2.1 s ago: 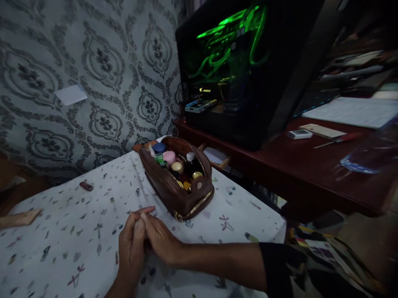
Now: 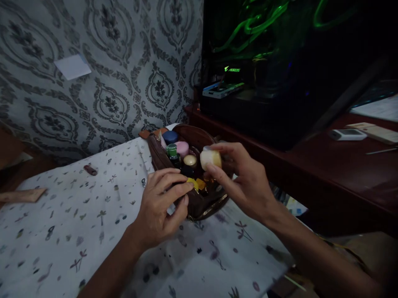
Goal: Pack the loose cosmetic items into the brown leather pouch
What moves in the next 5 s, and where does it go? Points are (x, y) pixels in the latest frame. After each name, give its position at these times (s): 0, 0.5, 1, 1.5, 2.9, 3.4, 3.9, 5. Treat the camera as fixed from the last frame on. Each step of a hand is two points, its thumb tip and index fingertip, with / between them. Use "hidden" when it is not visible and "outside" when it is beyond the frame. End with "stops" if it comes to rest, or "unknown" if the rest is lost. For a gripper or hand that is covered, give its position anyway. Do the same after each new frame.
small cream jar with yellowish lid: (211, 160) (206, 158) (202, 169) (199, 176) (200, 176) hidden hidden hidden
right hand: (208, 163)/(209, 150) (204, 163)/(199, 152) (201, 169)/(200, 169) (199, 172)/(199, 169) (202, 177)/(198, 170) (202, 174)/(198, 169) (204, 170)/(197, 168) (192, 176)/(196, 186)

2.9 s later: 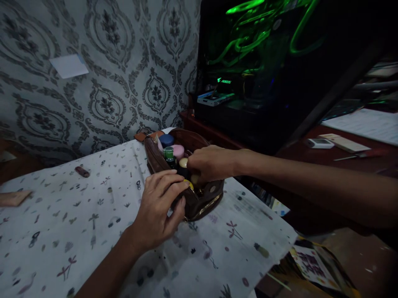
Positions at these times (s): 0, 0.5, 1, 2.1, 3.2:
left hand: (181, 196)/(190, 186) (181, 196)/(191, 186) (181, 197)/(191, 186) (180, 198)/(189, 184) (148, 209)/(145, 184)
right hand: (197, 179)/(193, 172) (197, 176)/(193, 171) (199, 172)/(193, 170) (189, 178)/(192, 187) (162, 230)/(156, 217)

